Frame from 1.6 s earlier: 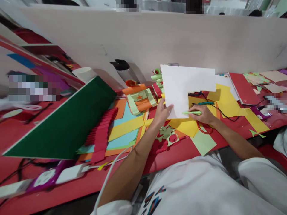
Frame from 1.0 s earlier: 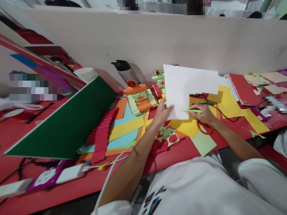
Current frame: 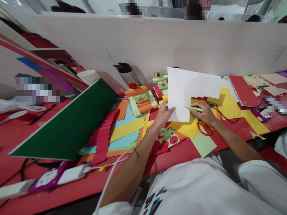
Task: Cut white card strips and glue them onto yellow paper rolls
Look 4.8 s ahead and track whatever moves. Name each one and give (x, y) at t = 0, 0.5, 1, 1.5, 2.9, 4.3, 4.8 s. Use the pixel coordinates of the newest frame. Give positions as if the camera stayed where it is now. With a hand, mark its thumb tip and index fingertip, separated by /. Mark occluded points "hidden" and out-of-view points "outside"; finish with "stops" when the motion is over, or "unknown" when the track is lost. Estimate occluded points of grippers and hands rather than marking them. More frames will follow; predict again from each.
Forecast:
white L-shaped card sheet: (187, 89) (187, 89) (188, 89) (189, 90) (190, 90) (165, 80) (166, 79)
light green pen-style craft knife: (194, 108) (195, 107) (195, 106) (196, 107) (197, 104) (206, 96) (210, 90)
left hand: (177, 107)/(173, 103) (178, 107)/(174, 102) (178, 108)/(174, 103) (179, 108)/(175, 103) (180, 109)/(175, 104) (173, 102)/(170, 103) (173, 103)/(168, 103)
right hand: (191, 110)/(190, 108) (191, 109)/(190, 107) (192, 107)/(190, 104) (192, 107)/(191, 106) (193, 105)/(192, 103) (199, 102)/(204, 100) (206, 89)/(202, 85)

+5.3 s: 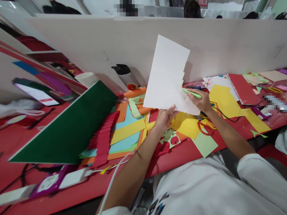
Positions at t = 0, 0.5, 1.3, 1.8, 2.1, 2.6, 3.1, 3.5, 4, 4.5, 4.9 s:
white L-shaped card sheet: (167, 79) (167, 79) (167, 80) (167, 80) (167, 82) (180, 92) (178, 92) stops
light green pen-style craft knife: (193, 94) (192, 94) (191, 94) (191, 95) (192, 96) (196, 97) (191, 101) (190, 103) (189, 100) stops
left hand: (177, 105)/(173, 103) (177, 105)/(174, 103) (177, 105)/(174, 102) (177, 105)/(174, 100) (177, 104)/(173, 103) (169, 100)/(164, 101) (168, 100)/(163, 100) (166, 98)/(159, 100) (166, 98)/(160, 99) unknown
right hand: (188, 94)/(185, 90) (188, 95)/(184, 91) (187, 95)/(185, 92) (187, 96)/(184, 94) (188, 96)/(185, 94) (193, 98)/(191, 98) (190, 103)/(186, 101) (189, 105)/(186, 104) (188, 103)/(184, 100) stops

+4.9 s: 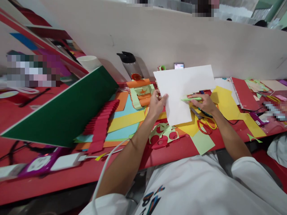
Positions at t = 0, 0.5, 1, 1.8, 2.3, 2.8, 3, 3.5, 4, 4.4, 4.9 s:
white L-shaped card sheet: (180, 88) (178, 88) (177, 87) (177, 87) (178, 87) (159, 68) (164, 65) (151, 58) (149, 64) (189, 100) (190, 103)
light green pen-style craft knife: (192, 99) (192, 105) (192, 106) (193, 99) (201, 92) (207, 92) (196, 101) (187, 111) (198, 99) (194, 96) (190, 99)
right hand: (191, 101)/(187, 99) (191, 105)/(188, 105) (191, 107)/(188, 107) (191, 100)/(187, 99) (201, 92)/(197, 91) (204, 94)/(209, 93) (197, 101)/(197, 99) (187, 113)/(186, 113) (193, 104)/(192, 104) (188, 99)/(189, 99) (186, 102)/(185, 100)

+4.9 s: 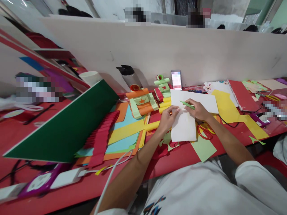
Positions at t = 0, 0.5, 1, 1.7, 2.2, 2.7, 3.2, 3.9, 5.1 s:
white L-shaped card sheet: (188, 108) (185, 107) (185, 107) (185, 106) (185, 107) (184, 106) (185, 106) (184, 102) (164, 84)
light green pen-style craft knife: (188, 105) (190, 107) (186, 107) (187, 105) (189, 106) (185, 108) (184, 108) (185, 105) (194, 100)
left hand: (180, 109)/(180, 110) (178, 108)/(177, 108) (179, 108)/(178, 108) (179, 109)/(178, 109) (180, 109)/(178, 109) (178, 108)/(178, 107) (180, 108)/(180, 108) (177, 105)/(177, 103) (161, 101)/(158, 96)
right hand: (185, 108)/(183, 106) (188, 109)/(183, 107) (187, 109)/(183, 105) (188, 107)/(184, 103) (189, 108)/(184, 104) (189, 108)/(184, 106) (185, 110)/(181, 106) (184, 107)/(182, 104) (194, 105)/(191, 102)

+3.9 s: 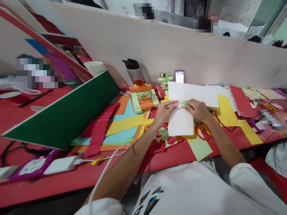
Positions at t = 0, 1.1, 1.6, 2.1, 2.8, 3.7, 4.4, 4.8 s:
white L-shaped card sheet: (186, 102) (168, 83) (173, 85) (174, 86) (174, 89) (145, 68) stops
light green pen-style craft knife: (187, 105) (195, 101) (195, 105) (191, 115) hidden (188, 107) stops
scissors with red and yellow handles: (201, 129) (201, 129) (201, 129) (201, 129) (201, 129) (201, 129) (202, 123) (202, 116)
left hand: (178, 104)/(178, 103) (164, 98)/(160, 93) (166, 101)/(163, 95) unknown
right hand: (185, 107)/(183, 104) (194, 106)/(191, 103) (192, 108)/(191, 109) (190, 110)/(192, 113) (187, 108)/(190, 115) (198, 114)/(199, 113) (201, 126)/(201, 122) (200, 120)/(197, 115)

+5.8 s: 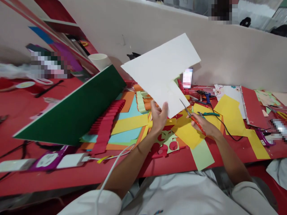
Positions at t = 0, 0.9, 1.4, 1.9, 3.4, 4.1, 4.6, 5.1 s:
white L-shaped card sheet: (161, 72) (161, 72) (159, 70) (159, 71) (164, 74) (162, 71) (169, 74) (169, 77)
left hand: (168, 102)/(162, 102) (168, 102)/(162, 103) (166, 102)/(162, 100) (170, 104)/(170, 103) (174, 106)/(173, 107) (170, 104)/(169, 102) (176, 107)/(175, 106) (177, 107)/(176, 106)
right hand: (189, 123)/(188, 120) (187, 123)/(187, 120) (187, 122)/(186, 119) (187, 122)/(186, 118) (188, 120)/(194, 117) (189, 122)/(193, 112) unknown

